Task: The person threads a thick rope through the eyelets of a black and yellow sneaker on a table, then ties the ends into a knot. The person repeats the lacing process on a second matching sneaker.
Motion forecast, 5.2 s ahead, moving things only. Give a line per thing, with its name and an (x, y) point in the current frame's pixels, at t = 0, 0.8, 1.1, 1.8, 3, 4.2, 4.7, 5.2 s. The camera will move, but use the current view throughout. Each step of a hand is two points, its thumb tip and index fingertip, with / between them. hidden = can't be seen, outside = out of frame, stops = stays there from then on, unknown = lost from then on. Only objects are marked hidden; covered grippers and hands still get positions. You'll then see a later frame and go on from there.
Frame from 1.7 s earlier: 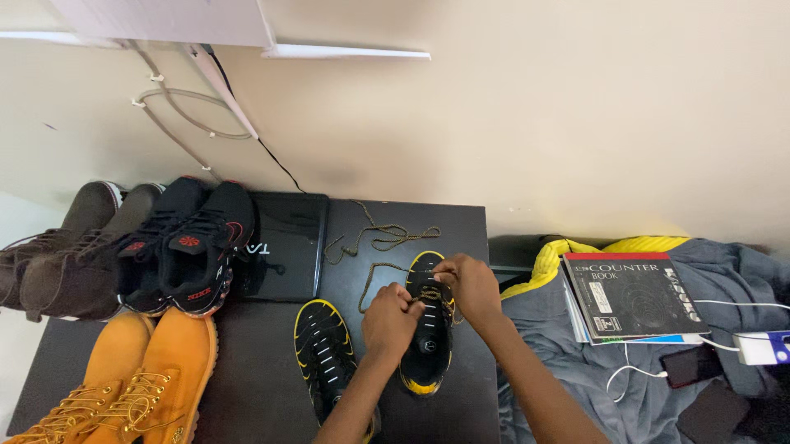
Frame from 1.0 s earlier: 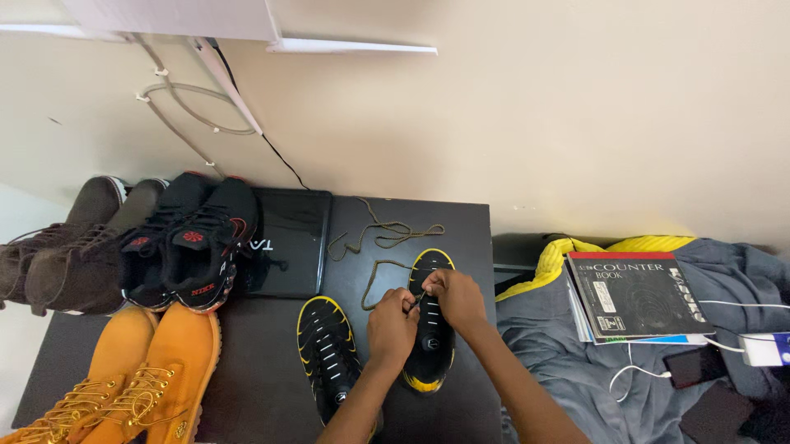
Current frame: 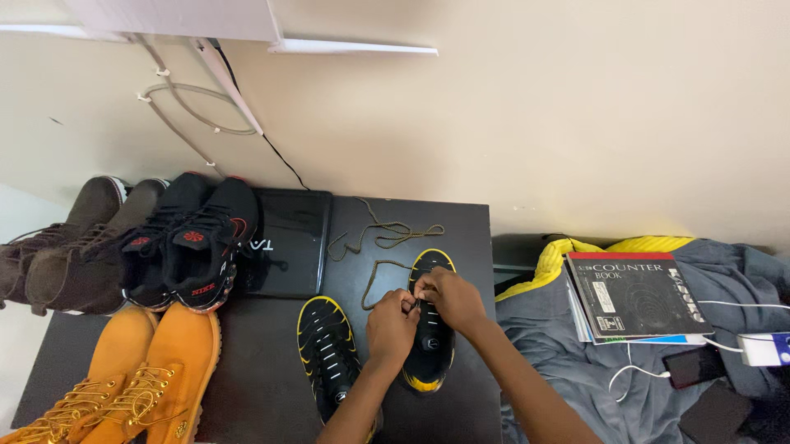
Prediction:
olive rope shoelace: (418, 295) (414, 298) (426, 291) (414, 288) (401, 294) (431, 297) (436, 297) (439, 292)
left hand: (417, 312)/(412, 305) (415, 312)/(411, 305) (416, 311)/(409, 303) (409, 260)/(414, 276) (330, 273)/(328, 278) (343, 182)/(352, 142) (436, 283)/(444, 285) (442, 278)/(451, 243)
right hand: (421, 294)/(420, 292) (416, 297)/(414, 294) (410, 246)/(408, 247) (427, 287)/(417, 274) (411, 267)/(414, 274) (452, 281)/(455, 268) (440, 303)/(452, 296) (449, 284)/(445, 278)

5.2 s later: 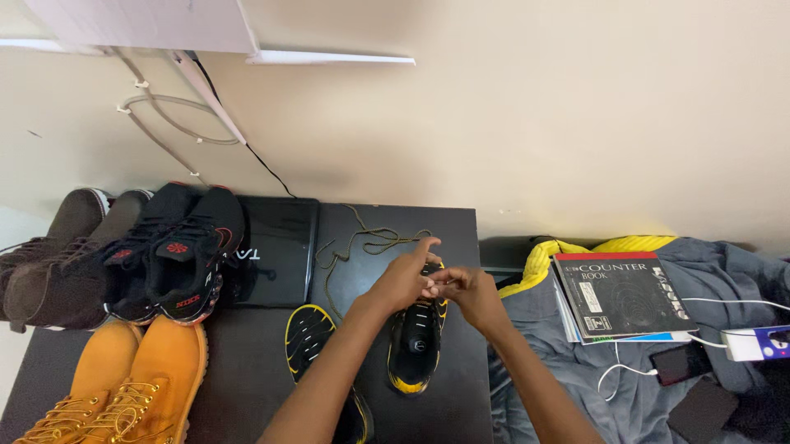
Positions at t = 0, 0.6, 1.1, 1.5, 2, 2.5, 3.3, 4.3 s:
left hand: (429, 281)/(438, 246) (428, 258)/(429, 241) (417, 303)/(418, 307) (421, 309)/(418, 310) (419, 306)/(418, 307) (421, 303)/(419, 307) (422, 283)/(421, 297) (401, 299)/(388, 306)
right hand: (436, 288)/(433, 281) (463, 260)/(458, 261) (436, 286)/(433, 286) (433, 295)/(430, 292) (434, 295)/(437, 297) (431, 295)/(430, 300) (431, 297)/(428, 293) (530, 202)/(511, 216)

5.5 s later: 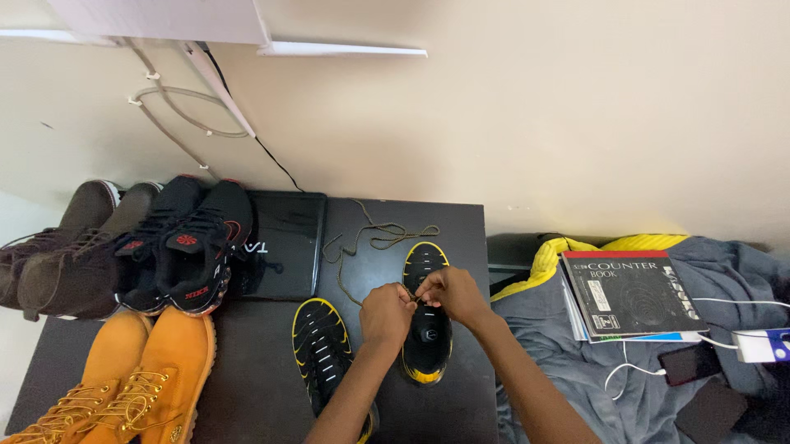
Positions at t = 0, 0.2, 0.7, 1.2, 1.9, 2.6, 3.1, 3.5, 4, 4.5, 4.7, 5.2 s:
olive rope shoelace: (417, 296) (414, 295) (412, 295) (414, 297) (424, 291) (407, 287) (398, 288) (423, 275) (426, 279) (428, 284) (427, 285) (433, 296)
left hand: (415, 304)/(406, 304) (411, 304)/(405, 303) (409, 304)/(404, 302) (410, 304)/(405, 303) (404, 301)/(402, 301) (399, 234)/(397, 240) (294, 180)/(305, 185) (400, 235)/(412, 250) (429, 219)/(433, 241) (444, 261)/(445, 252) (431, 258)/(438, 254) (429, 290)/(432, 297)
right hand: (428, 294)/(422, 296) (427, 289)/(421, 290) (420, 286)/(418, 288) (420, 293)/(416, 293) (436, 287)/(432, 276) (414, 287)/(409, 277) (418, 273)/(416, 284) (432, 230)/(425, 256) (442, 251)/(426, 257) (447, 252)/(444, 252) (445, 256)/(450, 263) (441, 308)/(446, 299)

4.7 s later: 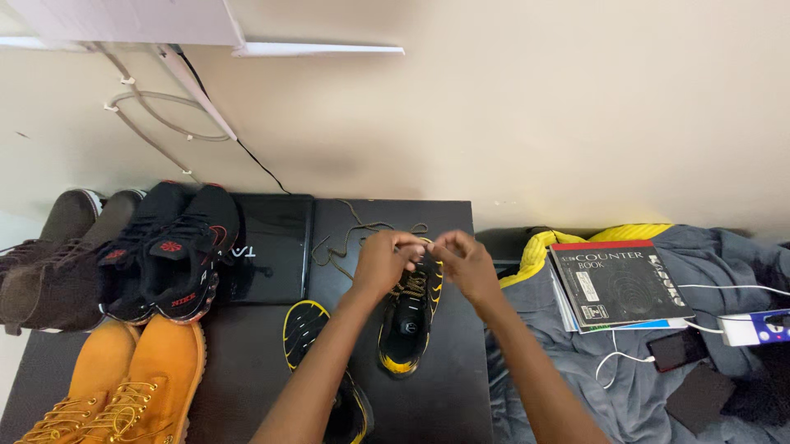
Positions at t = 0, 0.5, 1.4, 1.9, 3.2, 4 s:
olive rope shoelace: (415, 277) (423, 289) (425, 289) (426, 294) (424, 293) (440, 281)
left hand: (418, 251)/(424, 247) (418, 283)/(422, 290) (417, 284)/(422, 287) (418, 290)/(423, 292) (418, 292)/(425, 286) (419, 300)/(430, 294)
right hand: (431, 248)/(437, 254) (432, 300)/(437, 291) (430, 303)/(431, 296) (428, 302)/(433, 298) (425, 294)/(435, 309) (491, 214)/(511, 242)

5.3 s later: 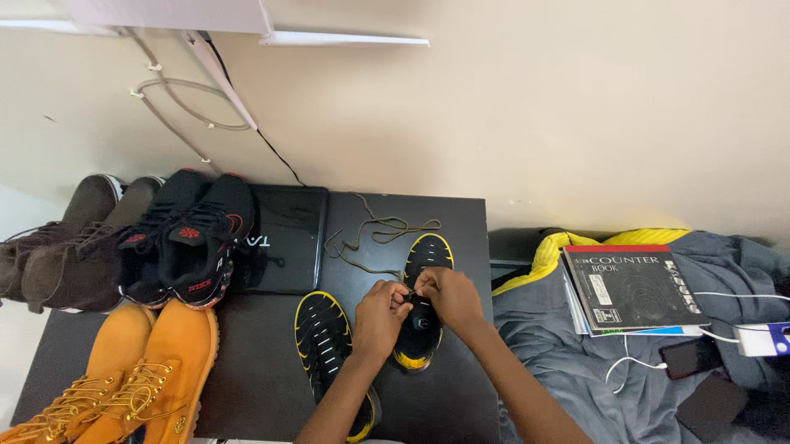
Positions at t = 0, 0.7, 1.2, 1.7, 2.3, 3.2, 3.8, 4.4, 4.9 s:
olive rope shoelace: (410, 291) (408, 294) (409, 290) (403, 285) (390, 292) (404, 288) (438, 288) (431, 295) (433, 297)
left hand: (411, 308)/(405, 294) (409, 307)/(404, 295) (411, 314)/(405, 295) (398, 296)/(397, 295) (287, 248)/(295, 254) (392, 235)/(409, 235) (434, 281)/(438, 282) (431, 288)/(428, 287) (432, 286)/(431, 288)
right hand: (421, 290)/(419, 288) (418, 292)/(416, 288) (414, 294)/(420, 289) (410, 316)/(407, 289) (407, 272)/(407, 273) (406, 274)/(397, 291) (426, 317)/(442, 299) (438, 312)/(435, 300) (439, 315)/(437, 300)

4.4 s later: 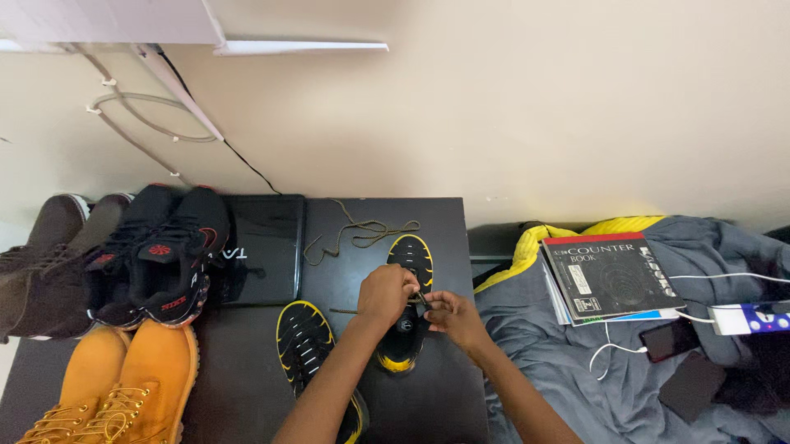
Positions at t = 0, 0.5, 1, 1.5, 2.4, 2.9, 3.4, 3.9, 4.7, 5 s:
olive rope shoelace: (418, 295) (420, 296) (421, 296) (429, 302) (444, 296) (421, 285) (407, 286) (413, 283) (403, 276) (403, 282)
left hand: (417, 288)/(414, 288) (418, 286)/(417, 288) (416, 291)/(419, 292) (426, 299)/(428, 301) (418, 304)/(432, 287) (409, 305)/(395, 274) (387, 303)/(376, 287) (398, 317)/(378, 270) (411, 321)/(428, 303) (423, 288)/(423, 310)
right hand: (427, 312)/(423, 299) (427, 314)/(425, 299) (425, 314)/(423, 301) (425, 313)/(431, 306) (500, 275)/(502, 294) (549, 249)/(536, 258) (432, 308)/(435, 312) (435, 311)/(433, 301) (432, 301)/(433, 306) (430, 298)/(431, 306)

